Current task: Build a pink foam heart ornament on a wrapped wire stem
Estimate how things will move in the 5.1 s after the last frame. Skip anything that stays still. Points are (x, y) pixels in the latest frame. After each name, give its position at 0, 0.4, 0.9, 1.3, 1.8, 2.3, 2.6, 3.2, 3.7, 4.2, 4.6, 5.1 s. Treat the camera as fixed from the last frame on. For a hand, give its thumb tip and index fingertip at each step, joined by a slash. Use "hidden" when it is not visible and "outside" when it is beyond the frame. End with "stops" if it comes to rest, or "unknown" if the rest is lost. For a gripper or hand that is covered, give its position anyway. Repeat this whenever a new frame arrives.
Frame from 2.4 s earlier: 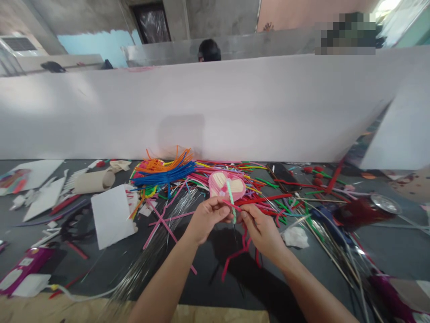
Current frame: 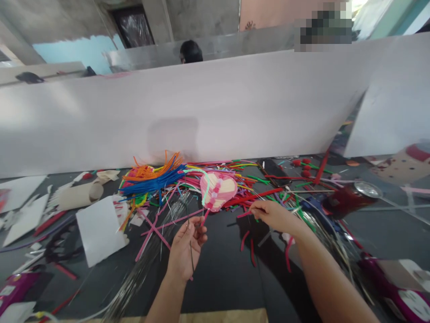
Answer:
mint green twisted pipe cleaner on wire loop: (208, 184) (209, 190) (211, 194) (220, 190) (233, 194) (236, 193) (239, 192) (239, 194) (239, 199) (235, 199) (201, 188) (192, 184)
bent hot pink pipe cleaner: (290, 242) (288, 242) (278, 243) (262, 250) (256, 266) (253, 266) (249, 264) (246, 267) (241, 271) (242, 274) (238, 263) (273, 249)
thin dark green wire stem: (191, 254) (191, 262) (197, 258) (204, 259) (213, 263) (218, 239) (220, 233) (220, 254) hidden hidden hidden (200, 243)
left hand: (195, 223)/(196, 219) (195, 222)/(199, 224) (200, 223)/(202, 225) (207, 226)/(209, 228) (217, 232)/(223, 235) (213, 231)/(212, 222) (196, 225)/(185, 217) (224, 222)/(215, 202) (227, 228)/(232, 227) (226, 230)/(229, 232) (202, 212)/(203, 214) (194, 208)/(195, 210)
right hand: (252, 209)/(253, 217) (261, 199)/(252, 197) (245, 196)/(240, 194) (232, 205)/(228, 206) (226, 221)/(226, 226) (232, 221)/(230, 224) (234, 219)/(232, 222) (233, 224)/(232, 227) (231, 232)/(231, 236) (227, 235)/(228, 238) (233, 218)/(232, 213) (243, 213)/(238, 212)

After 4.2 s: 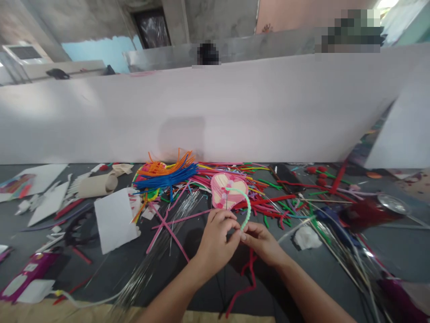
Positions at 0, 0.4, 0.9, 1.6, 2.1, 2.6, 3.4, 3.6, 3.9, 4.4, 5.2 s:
mint green twisted pipe cleaner on wire loop: (248, 201) (215, 186) (206, 182) (195, 179) (193, 178) (182, 175) (189, 175) (198, 179) (217, 186) (192, 177) (224, 190)
pink and cream heart ornament: (228, 191) (228, 191) (228, 191) (228, 191) (218, 194) (240, 175) stops
bent hot pink pipe cleaner: (253, 276) (249, 265) (286, 255) (295, 256) (291, 265) (294, 256) (294, 257) (293, 255) (290, 268) (279, 257) (251, 269)
thin dark green wire stem: hidden hidden (212, 241) (208, 236) (203, 232) (199, 227) (203, 231) (210, 237) (221, 252) (205, 234) hidden
left hand: (239, 231)/(241, 233) (215, 211)/(216, 213) (207, 206)/(208, 208) (199, 201)/(200, 204) (199, 200)/(199, 203) (189, 197)/(190, 200) (196, 199)/(197, 201) (204, 202)/(205, 203) (219, 211)/(219, 211) (199, 201)/(199, 198) (226, 216)/(228, 217)
right hand: (239, 236)/(239, 239) (245, 219)/(244, 215) (255, 216)/(250, 215) (252, 185)/(249, 188) (233, 187)/(236, 187) (255, 169)/(253, 172) (252, 173)/(250, 170) (262, 190)/(258, 190) (257, 216)/(253, 215) (262, 211)/(253, 210) (228, 226)/(226, 224)

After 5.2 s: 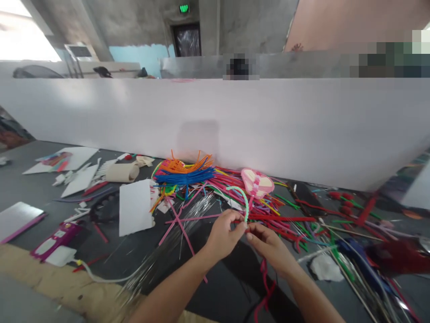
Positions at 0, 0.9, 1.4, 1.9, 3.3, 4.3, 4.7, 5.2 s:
mint green twisted pipe cleaner on wire loop: (245, 196) (280, 187) (292, 194) (327, 252) (289, 230) (264, 233) (265, 232) (253, 228)
bent hot pink pipe cleaner: (266, 282) (271, 278) (276, 309) outside outside outside outside outside
thin dark green wire stem: hidden hidden hidden hidden (263, 301) (254, 304) stops
left hand: (244, 223)/(245, 224) (209, 262)/(220, 238) unknown
right hand: (246, 233)/(242, 231) (272, 223)/(271, 224) (282, 241)/(280, 239) (305, 315)/(299, 304) (284, 262)/(279, 272) (268, 274)/(267, 288) (268, 272)/(268, 287) (265, 276)/(262, 288)

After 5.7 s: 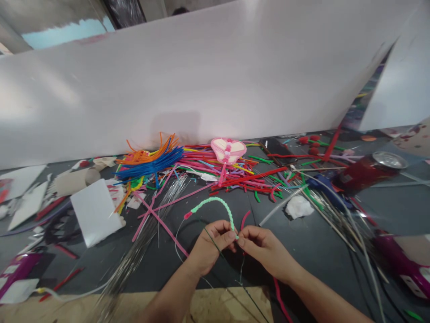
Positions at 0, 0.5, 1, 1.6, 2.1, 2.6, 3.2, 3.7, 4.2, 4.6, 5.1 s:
right hand: (236, 237)/(240, 250) (237, 235)/(240, 247) (237, 234)/(238, 245) (240, 234)/(242, 245) (241, 234)/(241, 243) (243, 231)/(243, 239) (241, 235)/(240, 244) (239, 234)/(240, 245) (240, 237)/(240, 245) (246, 233)/(242, 237) (244, 235)/(238, 239)

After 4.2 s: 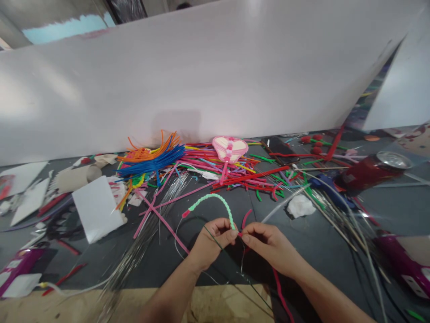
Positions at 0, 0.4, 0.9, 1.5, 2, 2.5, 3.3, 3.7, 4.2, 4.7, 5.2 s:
mint green twisted pipe cleaner on wire loop: (218, 196) (218, 196) (220, 197) (211, 199) (211, 197) (221, 202) (217, 210) (216, 204) (215, 200) (207, 194) (207, 197)
bent hot pink pipe cleaner: (279, 287) (282, 287) (285, 288) (285, 290) (238, 293) (226, 310) (256, 299) (197, 286) (243, 219) (284, 204) (259, 197)
thin dark green wire stem: (234, 266) (235, 265) (235, 265) (232, 267) (230, 269) (224, 276) (227, 270) (228, 268) (230, 267) (229, 261) (226, 262)
left hand: (240, 231)/(237, 234) (240, 231)/(236, 232) (243, 235)/(238, 231) (238, 233)/(236, 233) (238, 236)/(232, 235) (240, 259)/(238, 250) (238, 239)/(235, 236) (244, 248)/(241, 243) (240, 238)/(238, 236) (232, 226)/(229, 227) (233, 232)/(231, 231)
right hand: (242, 235)/(242, 243) (248, 231)/(243, 235) (246, 233)/(240, 237) (239, 239)/(239, 249) (247, 239)/(238, 238) (232, 264)/(226, 269) (240, 252)/(229, 256) (239, 252)/(235, 254) (253, 241)/(252, 230) (303, 205)/(313, 188) (243, 243)/(231, 241)

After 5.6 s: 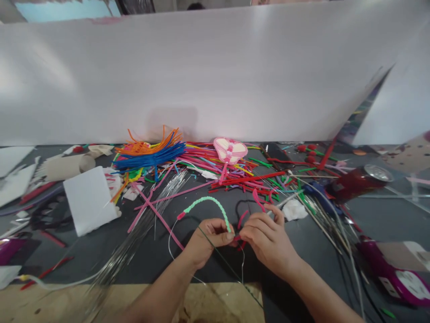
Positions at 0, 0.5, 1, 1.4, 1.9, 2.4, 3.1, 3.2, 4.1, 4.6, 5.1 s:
mint green twisted pipe cleaner on wire loop: (210, 197) (209, 200) (212, 199) (210, 198) (211, 199) (211, 203) (211, 201) (211, 201) (211, 206) (208, 211) (202, 204)
bent hot pink pipe cleaner: (258, 200) (260, 210) (272, 213) (271, 211) (270, 209) (265, 207) (265, 204) (265, 204) (254, 205) (254, 208) (250, 206)
thin dark green wire stem: (226, 263) (223, 262) (226, 259) (224, 256) (222, 253) (221, 252) (221, 251) (221, 251) (213, 251) (212, 255) (210, 250)
left hand: (236, 236)/(233, 235) (237, 235)/(234, 237) (235, 234)/(233, 229) (234, 229)/(229, 227) (235, 230)/(229, 229) (237, 230)/(231, 231) (238, 233)/(234, 228) (237, 232)/(233, 230) (239, 234)/(234, 240) (241, 235)/(237, 242) (232, 227)/(232, 231)
right hand: (245, 229)/(241, 237) (238, 238)/(235, 246) (237, 238)/(242, 249) (239, 236)/(236, 241) (241, 237)/(239, 241) (243, 235)/(236, 235) (246, 234)/(237, 235) (245, 235)/(237, 235) (242, 232)/(240, 239) (238, 234)/(242, 246) (243, 229)/(237, 228)

